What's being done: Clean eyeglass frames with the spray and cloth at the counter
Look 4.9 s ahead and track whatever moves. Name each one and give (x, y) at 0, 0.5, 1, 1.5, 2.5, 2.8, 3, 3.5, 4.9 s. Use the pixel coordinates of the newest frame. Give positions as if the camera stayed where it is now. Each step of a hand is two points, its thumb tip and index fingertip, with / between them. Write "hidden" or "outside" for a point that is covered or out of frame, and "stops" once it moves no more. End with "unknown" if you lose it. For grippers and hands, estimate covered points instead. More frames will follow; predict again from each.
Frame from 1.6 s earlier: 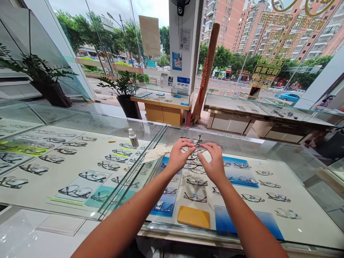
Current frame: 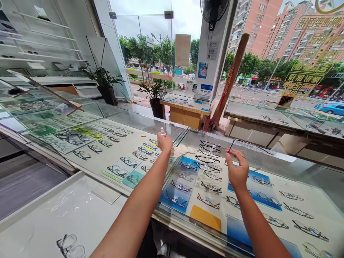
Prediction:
thin dark-framed eyeglasses: (228, 152) (226, 151) (220, 153) (219, 154) (233, 149) (233, 149) (233, 150) (232, 149) (232, 152)
small spray bottle: (163, 135) (203, 146) (207, 153) (210, 152) (169, 132) (164, 134) stops
beige cleaning cloth: (181, 150) (181, 150) (181, 150) (181, 150) (181, 150) (181, 150) (181, 150) (189, 150) (214, 155)
left hand: (168, 135)/(163, 131) (206, 137)/(207, 143) (212, 143)/(210, 156) (214, 145)/(211, 156) (171, 136)/(170, 131) (167, 139)/(164, 132) (167, 139)/(162, 132) (187, 153)/(192, 149) (217, 150)/(214, 152)
right hand: (228, 154)/(226, 153) (226, 153)/(225, 152) (221, 154)/(219, 156) (219, 156)/(216, 157) (231, 152)/(229, 152) stops

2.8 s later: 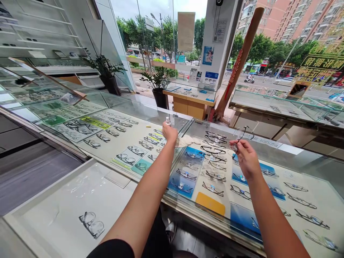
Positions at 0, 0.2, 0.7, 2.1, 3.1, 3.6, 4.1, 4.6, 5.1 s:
beige cleaning cloth: (185, 140) (185, 140) (195, 140) (225, 144) (223, 146) (228, 141) (227, 148) stops
left hand: (171, 129)/(168, 122) (172, 129)/(167, 122) (192, 144)/(197, 139) (224, 140)/(221, 143) (223, 138)/(218, 145) (220, 134)/(218, 137) (224, 141)/(221, 145) (223, 138)/(221, 146) (220, 132)/(213, 141)

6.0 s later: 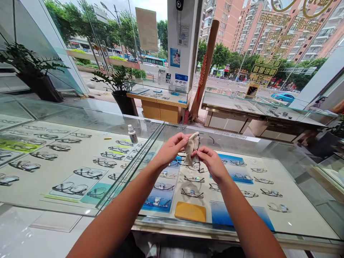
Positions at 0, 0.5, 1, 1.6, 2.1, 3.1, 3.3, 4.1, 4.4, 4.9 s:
thin dark-framed eyeglasses: (198, 150) (196, 153) (197, 151) (196, 152) (190, 155) (189, 157) (195, 153) (198, 150) (189, 156) (190, 148)
beige cleaning cloth: (191, 148) (190, 148) (190, 153) (193, 145) (190, 149) (187, 152) (190, 146) (178, 159) (179, 173) (189, 160)
left hand: (189, 136)/(187, 144) (196, 144)/(189, 141) (196, 144)/(193, 145) (196, 146)/(199, 143) (190, 137)/(192, 148) (190, 136)/(190, 149) (197, 146)/(195, 147) (185, 142)/(190, 151) (188, 155)/(187, 162) (193, 150)/(197, 152)
right hand: (196, 151)/(196, 155) (194, 154)/(195, 157) (195, 153)/(196, 157) (196, 154)/(194, 155) (190, 156)/(187, 158) (188, 159)/(185, 159) (193, 156)/(190, 156) (202, 157)/(199, 159) (202, 162)/(201, 167) (206, 144)/(204, 145)

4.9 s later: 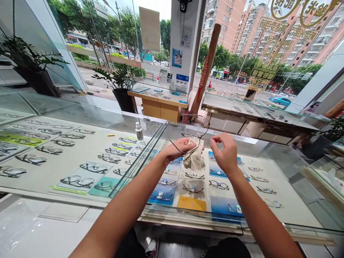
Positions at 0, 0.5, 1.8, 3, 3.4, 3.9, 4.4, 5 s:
thin dark-framed eyeglasses: (195, 145) (199, 148) (202, 146) (197, 153) stops
beige cleaning cloth: (194, 156) (196, 157) (202, 146) (196, 154) (201, 152) (198, 152) stops
left hand: (198, 146)/(201, 149) (203, 149)/(201, 152) (196, 140)/(195, 145) (200, 151)/(195, 151) (198, 142)/(192, 148) (198, 139)/(192, 148) (200, 144)/(194, 149) (201, 144)/(193, 149)
right hand: (209, 141)/(207, 143) (203, 145)/(203, 147) (203, 146)/(203, 150) (198, 154)/(202, 158) (198, 151)/(200, 155) stops

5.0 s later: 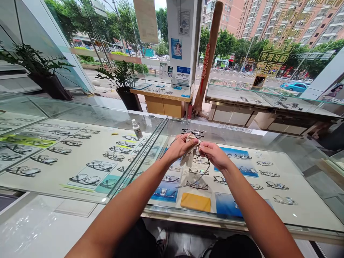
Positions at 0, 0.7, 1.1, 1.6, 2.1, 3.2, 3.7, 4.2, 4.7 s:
thin dark-framed eyeglasses: (198, 150) (197, 150) (211, 140) (214, 139) (217, 139) (215, 139) (204, 133) (198, 120) (230, 89)
beige cleaning cloth: (189, 152) (185, 155) (164, 134) stops
left hand: (200, 140)/(193, 146) (198, 136)/(191, 147) (169, 117)/(170, 126) (170, 126)/(167, 124) (209, 156)/(215, 144) (209, 152)/(207, 146) (192, 137)/(194, 135) (185, 124)/(184, 123) (187, 81)/(180, 71)
right hand: (199, 147)/(201, 152) (198, 147)/(202, 153) (210, 138)/(210, 143) (216, 133)/(214, 136) (220, 132)/(218, 136) (219, 132)/(216, 134) (223, 135)/(215, 138) (218, 122)/(214, 117) (266, 102)/(270, 91)

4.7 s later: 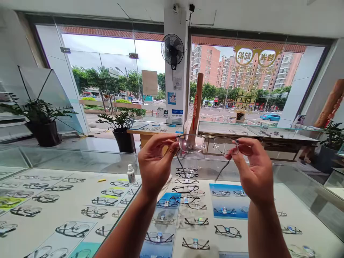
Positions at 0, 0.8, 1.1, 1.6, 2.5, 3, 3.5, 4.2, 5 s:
thin dark-framed eyeglasses: (208, 144) (203, 144) (203, 144) (201, 141) stops
right hand: (232, 150)/(234, 142) (229, 145)/(228, 142) (229, 145)/(229, 142) (226, 143)/(224, 141) (226, 142)/(224, 141) (226, 143)/(224, 142) (225, 144)/(223, 143) (226, 143)/(224, 141) (224, 138)/(223, 138)

